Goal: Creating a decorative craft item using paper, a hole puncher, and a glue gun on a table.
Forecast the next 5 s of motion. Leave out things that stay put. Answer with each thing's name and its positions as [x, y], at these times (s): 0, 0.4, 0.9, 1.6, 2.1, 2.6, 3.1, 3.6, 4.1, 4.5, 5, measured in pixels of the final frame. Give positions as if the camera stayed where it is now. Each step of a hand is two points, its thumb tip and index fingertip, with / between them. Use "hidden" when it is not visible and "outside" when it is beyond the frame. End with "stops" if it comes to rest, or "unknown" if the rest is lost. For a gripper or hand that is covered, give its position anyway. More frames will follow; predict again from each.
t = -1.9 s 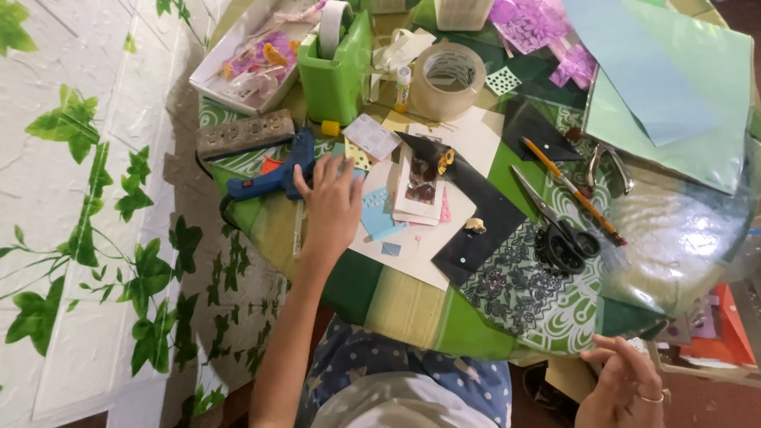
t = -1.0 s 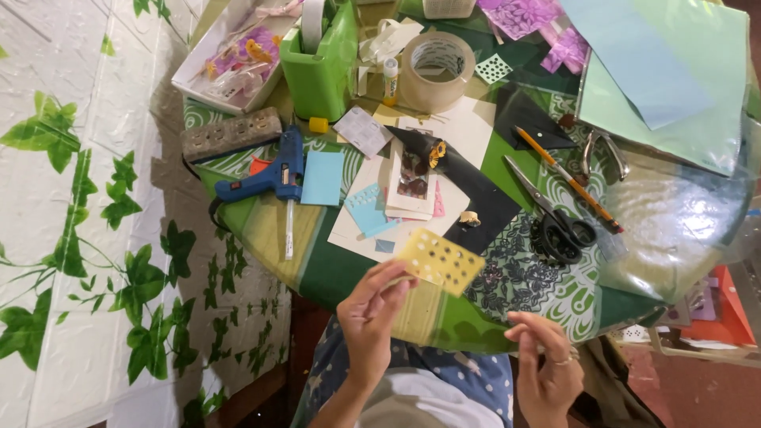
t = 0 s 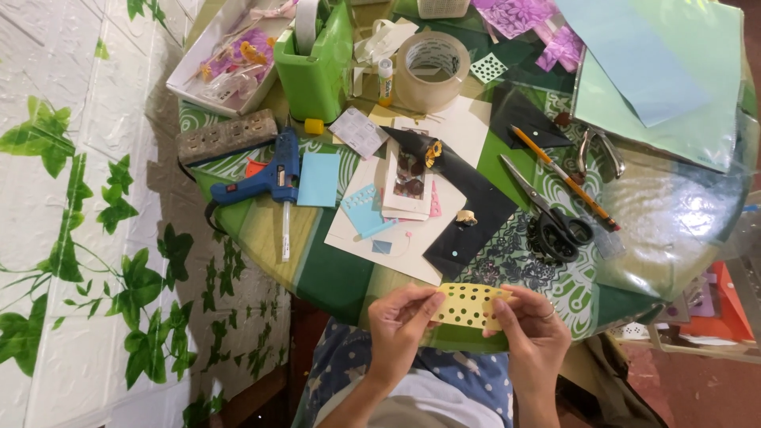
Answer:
yellow hole-punched paper: [468, 306] [399, 262] [333, 184] [322, 225] stops
black paper cone with sunflowers: [419, 147] [419, 147] [419, 147] [432, 151] [449, 264] [461, 297] [472, 307] [475, 311] [479, 307] [469, 304] [473, 306]
left hand: [440, 299]/[442, 292] [369, 252]/[372, 256] [326, 182]/[322, 163] [412, 156]/[429, 126] [470, 290]/[450, 256] [477, 321]/[470, 287] [478, 330]/[480, 291] [480, 331]/[491, 301] [486, 331]/[496, 300] [495, 327]/[495, 297] [486, 325]/[486, 298]
right hand: [495, 303]/[501, 289] [503, 309]/[504, 285] [529, 315]/[522, 296] [548, 319]/[540, 300] [530, 320]/[525, 301] [520, 339]/[517, 314] [483, 349]/[469, 304] [483, 348]/[471, 307] [481, 342]/[474, 307] [511, 347]/[514, 314] [483, 317]/[481, 300]

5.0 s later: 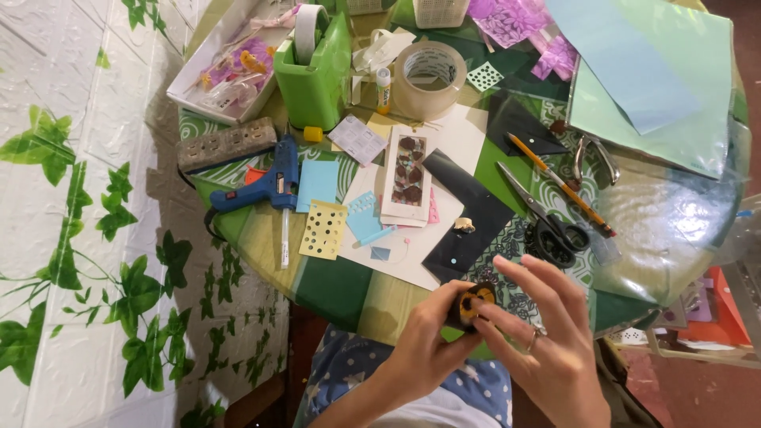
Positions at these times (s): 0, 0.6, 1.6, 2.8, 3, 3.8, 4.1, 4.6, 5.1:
left hand: [485, 326]/[484, 300] [486, 328]/[489, 300] [493, 329]/[492, 313] [495, 335]/[477, 332] [491, 336]/[477, 331] [492, 323]/[473, 324] [494, 331]/[475, 328] [500, 339]/[483, 333] [493, 332]/[484, 312]
right hand: [482, 318]/[479, 301] [489, 309]/[481, 306] [498, 314]/[491, 309] [495, 310]/[489, 308] [479, 316]/[478, 301] [482, 304]/[474, 303] [485, 306]/[480, 306] [491, 310]/[479, 305] [483, 313]/[469, 308]

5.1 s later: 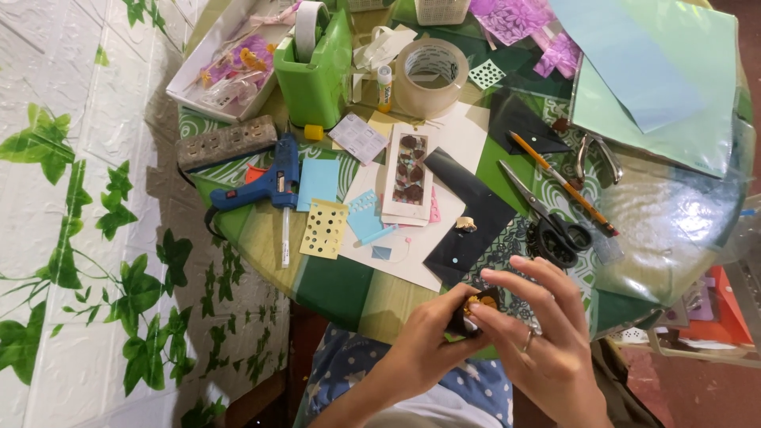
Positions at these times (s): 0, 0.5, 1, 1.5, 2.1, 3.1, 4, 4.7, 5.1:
black paper cone with sunflowers: [473, 313] [466, 310] [469, 314] [465, 312] [444, 305] [527, 276] [526, 274] [503, 243] [503, 243]
glue gun's black cord and plug: hidden hidden hidden hidden hidden hidden [281, 298] [279, 327] [267, 366]
left hand: [494, 332]/[486, 312] [488, 331]/[484, 304] [486, 332]/[485, 308] [499, 336]/[492, 302] [481, 313]/[467, 276] [247, 267]/[209, 260] [322, 313]/[317, 321] [292, 330]/[283, 344] [289, 385]/[301, 392]
right hand: [485, 314]/[471, 308] [478, 327]/[472, 307] [480, 344]/[463, 317] [469, 350]/[490, 305] [468, 333]/[477, 292] [493, 292]/[498, 275] [493, 293]/[498, 273] [501, 293]/[501, 282] [345, 415]/[327, 363]

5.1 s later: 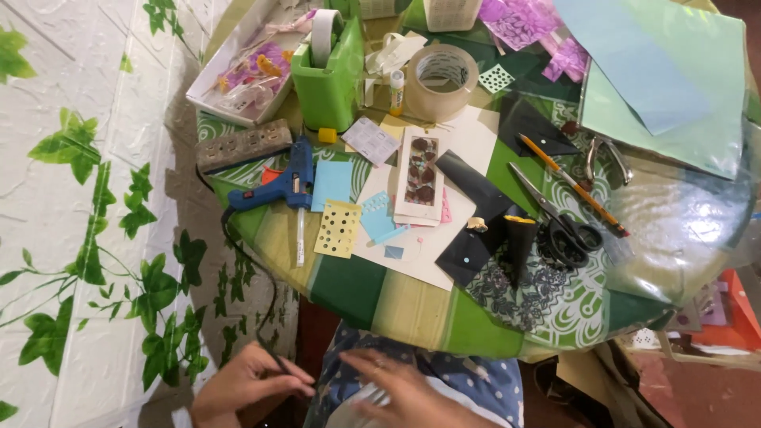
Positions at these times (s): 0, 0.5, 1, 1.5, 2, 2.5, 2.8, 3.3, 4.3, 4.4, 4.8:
glue gun's black cord and plug: [278, 361] [211, 361] [203, 392] outside [376, 407] [391, 392] [372, 390] [188, 203] [196, 146] stops
left hand: [300, 380]/[312, 387] [192, 364]/[243, 350] outside outside outside/[406, 372] [357, 399]/[365, 388] [382, 395]/[388, 366] [195, 218]/[204, 214] [182, 136]/[183, 128] [184, 134]/[186, 123] [190, 139]/[186, 136]
right hand: [356, 409]/[338, 358] [334, 399]/[320, 395] [384, 424]/[355, 389] [371, 400]/[364, 402] [391, 400]/[389, 393] [400, 404]/[389, 374] [394, 406]/[391, 380] [481, 366]/[474, 349] [500, 371]/[495, 346] [499, 372]/[495, 346] [489, 370]/[479, 349]

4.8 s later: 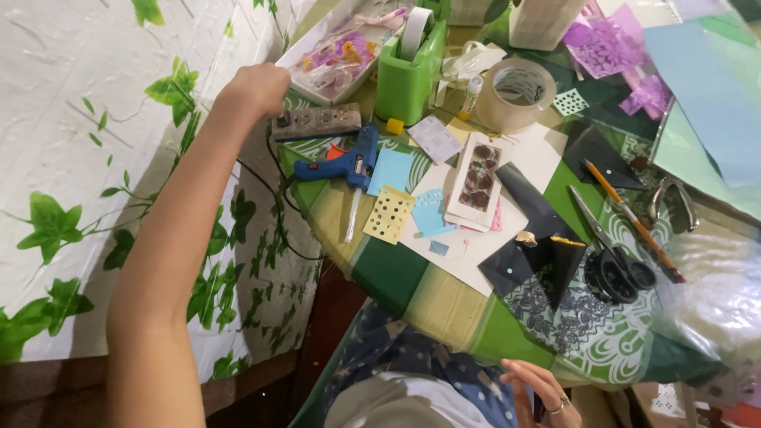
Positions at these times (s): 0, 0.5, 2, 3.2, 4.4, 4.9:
black paper cone with sunflowers: [564, 263] [564, 263] [522, 282] [525, 292] [533, 302] [596, 299]
left hand: [272, 107]/[270, 104] [276, 108]/[273, 105] [536, 312]/[522, 274] [525, 308]/[529, 278] [497, 301]/[492, 262] [332, 187]/[314, 157]
right hand: [514, 383]/[509, 359] [527, 383]/[522, 362] [509, 314]/[553, 288] [510, 323]/[526, 291] [518, 317]/[536, 298] [567, 311]/[578, 301]

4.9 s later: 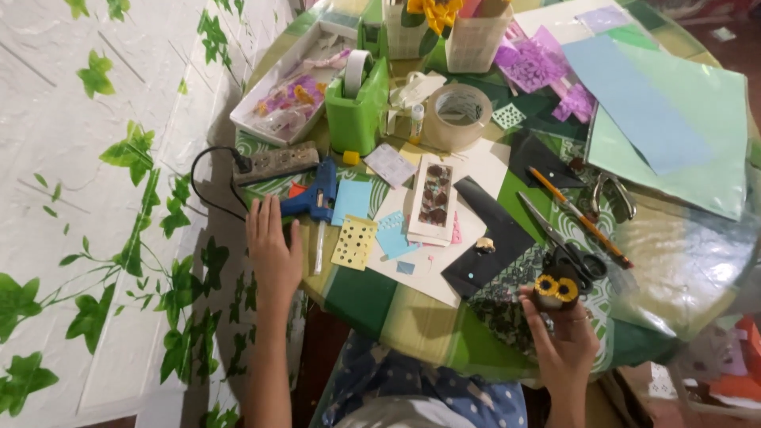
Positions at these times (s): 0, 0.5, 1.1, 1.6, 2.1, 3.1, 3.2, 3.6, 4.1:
black paper cone with sunflowers: [554, 294] [552, 293] [549, 292] [555, 294] [463, 285] [471, 270] [474, 262] [475, 258] [452, 256]
left hand: [296, 222]/[275, 195] [290, 221]/[277, 195] [296, 220]/[260, 191] [348, 256]/[333, 232] [470, 303]/[459, 276] [464, 296]/[463, 268] [460, 295]/[462, 266] [464, 294]/[464, 270] [458, 290]/[452, 267]
right hand: [528, 309]/[537, 298] [527, 308]/[537, 296] [525, 310]/[538, 290] [520, 307]/[532, 290] [460, 302]/[467, 281] [463, 303]/[462, 286] [464, 303]/[461, 288] [464, 300]/[461, 274] [458, 305]/[460, 275]

